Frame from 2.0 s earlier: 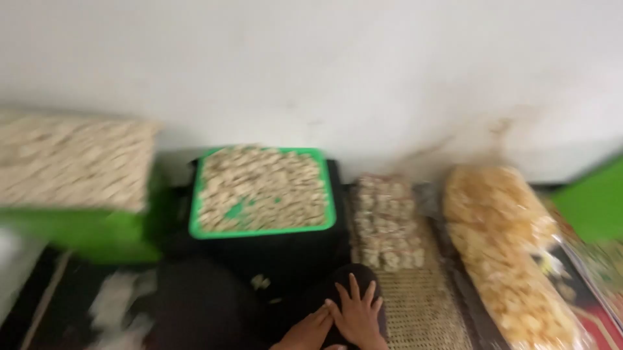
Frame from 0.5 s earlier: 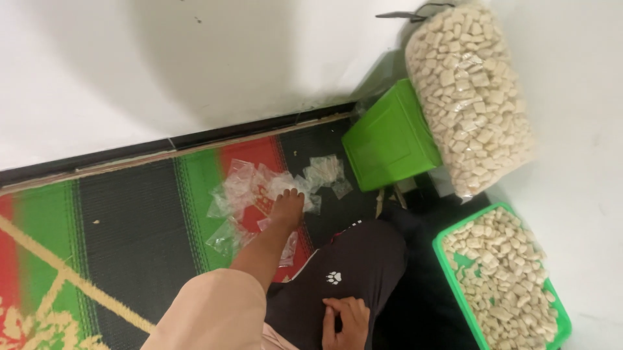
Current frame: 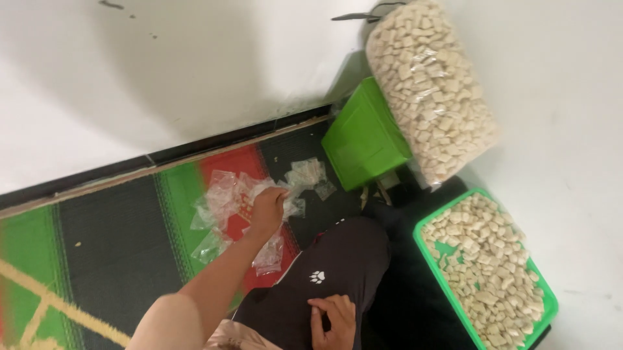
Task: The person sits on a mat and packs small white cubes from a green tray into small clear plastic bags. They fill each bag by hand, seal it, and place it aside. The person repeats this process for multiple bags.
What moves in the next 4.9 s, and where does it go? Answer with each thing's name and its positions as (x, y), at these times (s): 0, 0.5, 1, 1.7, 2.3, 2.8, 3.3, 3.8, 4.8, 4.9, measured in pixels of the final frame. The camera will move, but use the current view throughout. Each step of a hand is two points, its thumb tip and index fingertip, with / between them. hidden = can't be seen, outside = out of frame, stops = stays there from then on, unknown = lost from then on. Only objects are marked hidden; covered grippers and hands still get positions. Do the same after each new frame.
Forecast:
small clear plastic bag: (290, 194) (426, 288) outside outside outside outside (415, 304) (414, 312) (412, 318) (412, 318)
left hand: (285, 193)/(288, 194) (422, 314)/(422, 314) outside outside outside outside (430, 327)/(423, 308) (425, 336)/(420, 317) (415, 330)/(426, 318) (418, 331)/(430, 318)
right hand: (316, 305)/(308, 302) (428, 307)/(406, 311) outside outside outside outside (453, 262)/(447, 252) (434, 253)/(436, 239) (428, 334)/(440, 321) (425, 333)/(435, 321)

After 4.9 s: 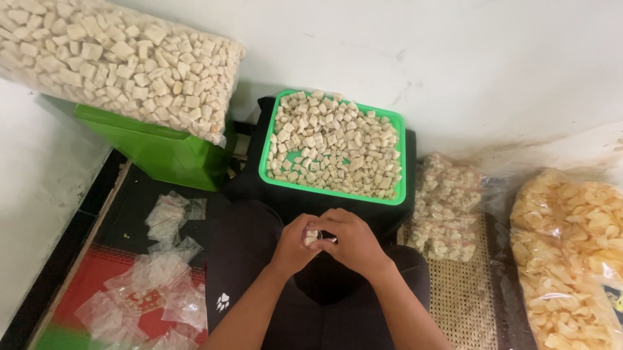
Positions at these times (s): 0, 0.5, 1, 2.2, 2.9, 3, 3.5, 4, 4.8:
small clear plastic bag: (311, 236) (312, 237) (307, 229) (309, 232) (320, 233) (324, 231) (321, 228) (323, 234) (311, 262)
left hand: (324, 239)/(321, 223) (324, 241)/(314, 213) (328, 236)/(308, 206) (322, 238)/(306, 204) (317, 222)/(325, 221) (326, 239)/(324, 227) (323, 235)/(323, 224) (325, 238)/(327, 225) (318, 224)/(329, 246)
right hand: (315, 245)/(312, 230) (312, 237)/(312, 235) (331, 166)/(328, 157) (314, 240)/(308, 234) (328, 221)/(322, 222) (332, 220)/(327, 221) (333, 229)/(334, 222) (331, 227)/(331, 227) (318, 263)/(318, 266)

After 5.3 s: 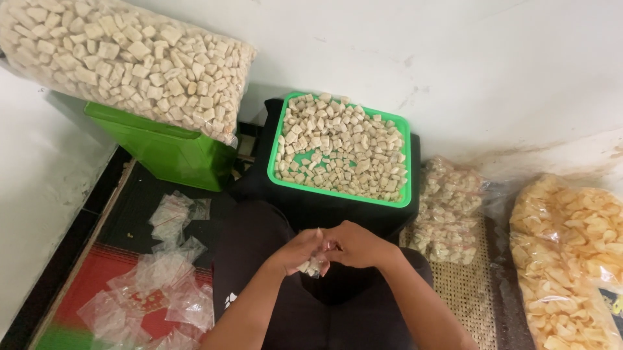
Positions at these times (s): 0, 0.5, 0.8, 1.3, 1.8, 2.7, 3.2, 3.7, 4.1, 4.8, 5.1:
small clear plastic bag: (315, 261) (311, 240) (310, 240) (312, 248) (316, 245) (318, 235) (314, 229) (316, 232) (312, 235) (315, 234) (316, 230)
left hand: (321, 228)/(327, 251) (289, 206)/(330, 228) (288, 207)/(327, 227) (296, 206)/(327, 237) (298, 210)/(323, 234) (305, 209)/(329, 231) (297, 206)/(328, 225) (304, 207)/(327, 228) (302, 208)/(324, 229) (309, 208)/(323, 228) (303, 206)/(328, 224)
right hand: (320, 259)/(324, 259) (320, 168)/(318, 161) (323, 174)/(322, 161) (310, 236)/(312, 229) (317, 247)/(316, 239) (328, 187)/(324, 185) (319, 169)/(317, 165) (315, 212)/(309, 212) (313, 222)/(312, 227) (318, 228)/(316, 223) (324, 168)/(317, 166)

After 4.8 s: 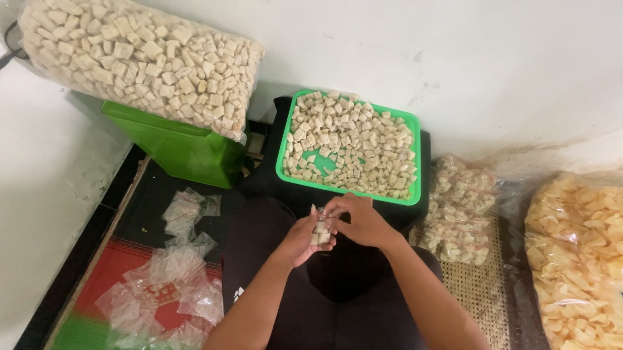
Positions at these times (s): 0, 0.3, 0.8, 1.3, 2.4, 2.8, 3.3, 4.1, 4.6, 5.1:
right hand: (325, 223)/(323, 218) (331, 163)/(324, 161) (311, 165)/(308, 160) (323, 166)/(320, 162) (331, 227)/(326, 226) (331, 216)/(328, 223) (328, 231)/(333, 232) (323, 156)/(327, 153) (334, 215)/(334, 213) (327, 214)/(321, 203)

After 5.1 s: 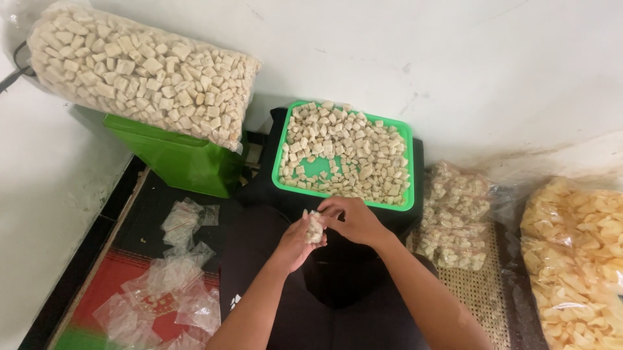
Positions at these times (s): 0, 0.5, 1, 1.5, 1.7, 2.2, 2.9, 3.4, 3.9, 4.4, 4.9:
small clear plastic bag: (314, 228) (317, 233) (318, 237) (319, 235) (319, 235) (320, 236) (324, 245) (319, 238) (319, 237) (316, 241) (322, 239)
left hand: (306, 210)/(323, 220) (310, 214)/(325, 224) (311, 213)/(326, 222) (312, 214)/(328, 225) (313, 214)/(328, 225) (313, 213)/(328, 223) (325, 223)/(335, 238) (304, 214)/(335, 220) (302, 214)/(333, 221) (305, 215)/(331, 225) (317, 216)/(336, 221)
right hand: (321, 220)/(316, 209) (317, 224)/(318, 219) (313, 231)/(321, 226) (316, 227)/(319, 220) (316, 234)/(319, 223) (321, 227)/(322, 228) (324, 224)/(322, 224) (343, 171)/(343, 163) (333, 187)/(326, 180) (319, 235)/(314, 230) (324, 229)/(323, 225)

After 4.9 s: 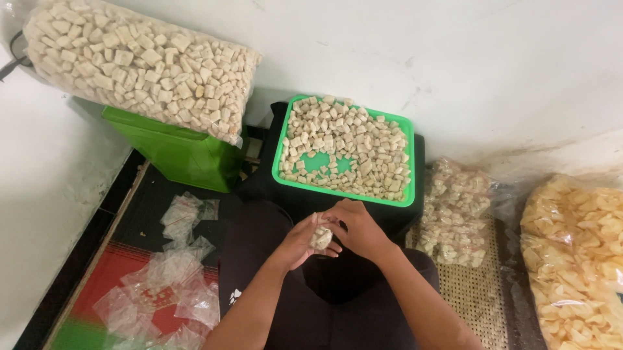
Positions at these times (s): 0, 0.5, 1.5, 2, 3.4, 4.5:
small clear plastic bag: (321, 234) (324, 236) (317, 241) (313, 237) (336, 248) (431, 251)
left hand: (317, 212)/(335, 217) (320, 212)/(335, 220) (310, 212)/(333, 229) (296, 207)/(332, 225) (341, 238)/(339, 240) (401, 275)/(397, 255)
right hand: (324, 225)/(322, 220) (324, 232)/(321, 220) (328, 232)/(321, 218) (348, 181)/(344, 179) (348, 241)/(350, 243) (448, 250)/(443, 250)

